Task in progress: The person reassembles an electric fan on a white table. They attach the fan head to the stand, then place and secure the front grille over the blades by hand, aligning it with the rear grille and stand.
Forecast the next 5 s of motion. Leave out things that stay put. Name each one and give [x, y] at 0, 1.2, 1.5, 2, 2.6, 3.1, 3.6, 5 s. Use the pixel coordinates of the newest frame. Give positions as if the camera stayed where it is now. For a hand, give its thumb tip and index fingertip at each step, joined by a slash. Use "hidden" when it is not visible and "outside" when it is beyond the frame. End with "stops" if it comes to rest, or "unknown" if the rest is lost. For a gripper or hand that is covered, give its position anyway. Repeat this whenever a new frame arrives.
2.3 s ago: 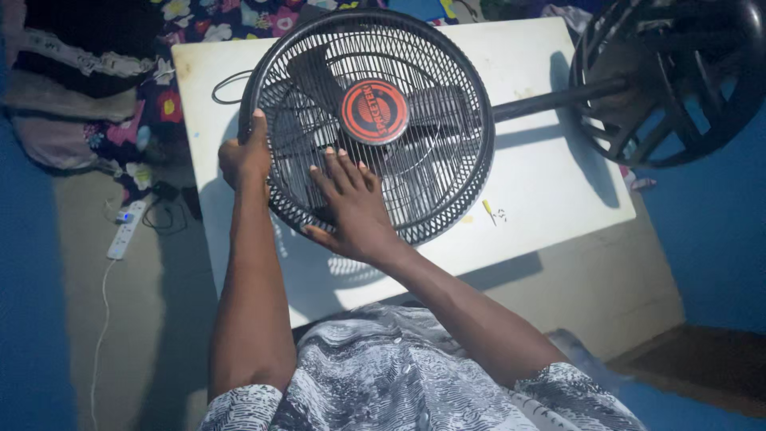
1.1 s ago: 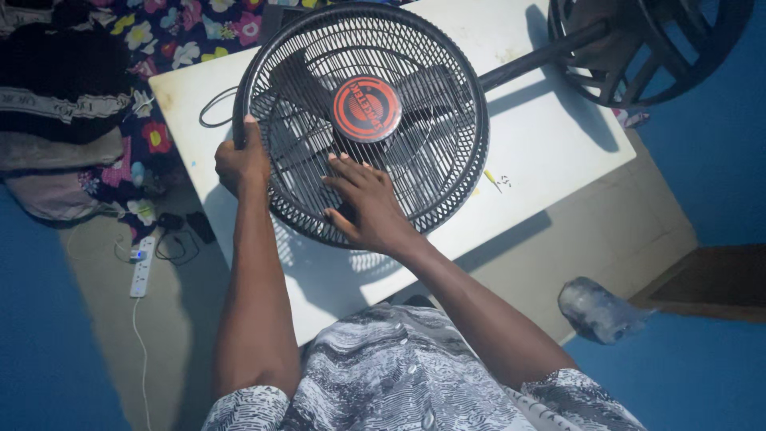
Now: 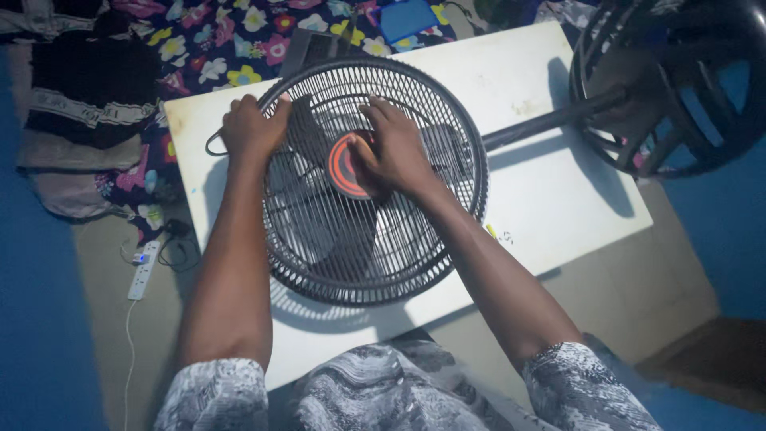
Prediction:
black pedestal fan with round grille and red badge: [369, 177] [363, 160] [364, 160] [358, 172] [360, 171] [354, 170] [352, 166] [355, 161]
left hand: [288, 101]/[257, 109] [325, 36]/[314, 57] [327, 38]/[316, 53] [337, 41]/[329, 62] [337, 44]/[334, 60] [366, 43]/[350, 56] [360, 43]/[349, 56] [429, 65]/[413, 73]
right hand: [356, 141]/[365, 107] [347, 75]/[354, 44] [348, 76]/[357, 44] [362, 60]/[377, 60] [365, 56]/[391, 55] [386, 54]/[414, 79] [386, 54]/[417, 87] [437, 77]/[451, 112]

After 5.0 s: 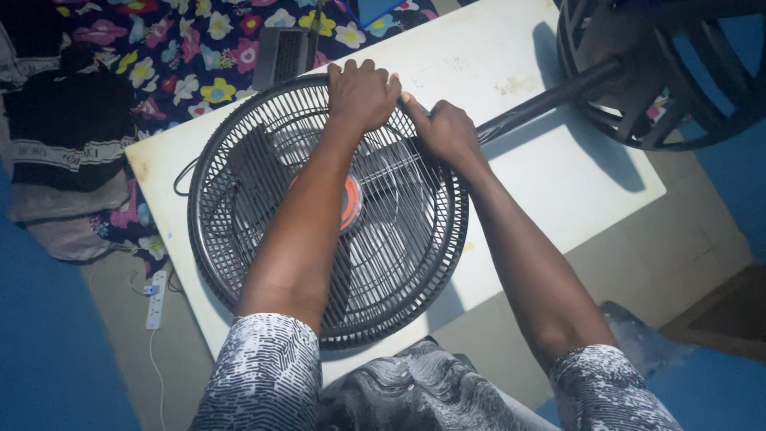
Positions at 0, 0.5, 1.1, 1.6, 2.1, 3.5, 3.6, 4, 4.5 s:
black pedestal fan with round grille and red badge: [330, 206] [330, 206] [332, 209] [334, 209] [331, 207] [338, 195] [341, 196] [352, 207] [358, 204]
left hand: [397, 79]/[381, 86] [419, 95]/[406, 97] [437, 125]/[432, 124] [449, 139]/[438, 134] [443, 133]/[439, 136] [466, 153]/[461, 122] [463, 166]/[462, 129] [452, 215]/[450, 174] [454, 233]/[444, 191]
right hand: [407, 97]/[433, 129] [428, 123]/[451, 148] [436, 155]/[447, 149] [442, 160]/[447, 156] [443, 164]/[445, 171] [456, 185]/[453, 197] [460, 187]/[457, 197] [469, 209]/[467, 210] [469, 218]/[473, 221]

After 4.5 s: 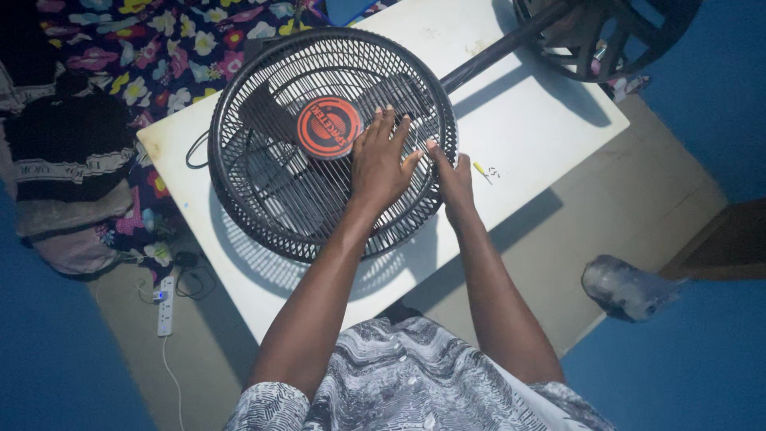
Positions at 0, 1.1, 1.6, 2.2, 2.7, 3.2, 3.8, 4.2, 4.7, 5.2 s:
black pedestal fan with round grille and red badge: [332, 140] [319, 136] [319, 135] [325, 132] [331, 135] [334, 129] [333, 128] [334, 126] [336, 125] [349, 137]
left hand: [418, 154]/[405, 117] [277, 199]/[222, 225] [275, 203]/[261, 216] [239, 177]/[240, 181] [242, 171]/[244, 168] [243, 159]/[246, 165] [236, 139]/[239, 143] [234, 120]/[235, 140] [235, 103]/[230, 124] [259, 68]/[244, 89]
right hand: [431, 144]/[438, 155] [332, 171]/[339, 124] [310, 175]/[308, 125] [302, 176]/[305, 126] [290, 180]/[294, 131] [290, 180]/[293, 131] [288, 180]/[293, 132] [288, 180]/[293, 132] [291, 174]/[295, 129] [283, 130]/[286, 89]

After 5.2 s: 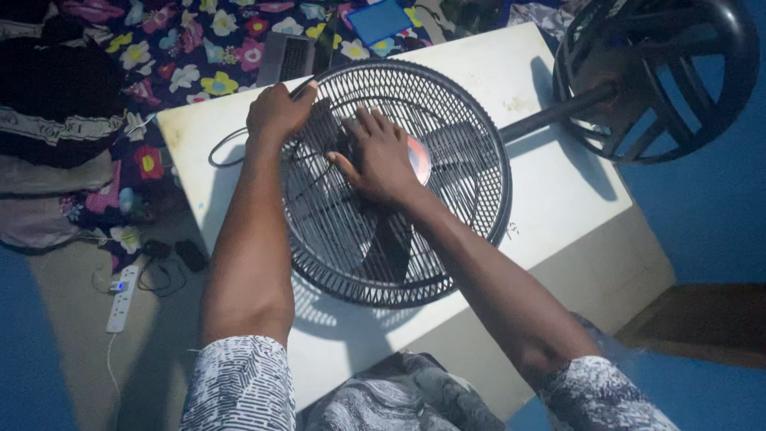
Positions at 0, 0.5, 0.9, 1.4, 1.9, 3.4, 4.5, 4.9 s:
left hand: [315, 85]/[287, 99] [338, 74]/[304, 88] [338, 72]/[304, 91] [329, 86]/[291, 107] [320, 92]/[282, 116] [289, 150]/[275, 183] [296, 203]/[268, 204] [301, 214]/[270, 208]
right hand: [335, 158]/[347, 116] [337, 154]/[345, 119] [340, 151]/[345, 118] [345, 149]/[349, 119] [346, 151]/[350, 120] [346, 153]/[349, 124] [320, 211]/[329, 162] [322, 278]/[320, 206]

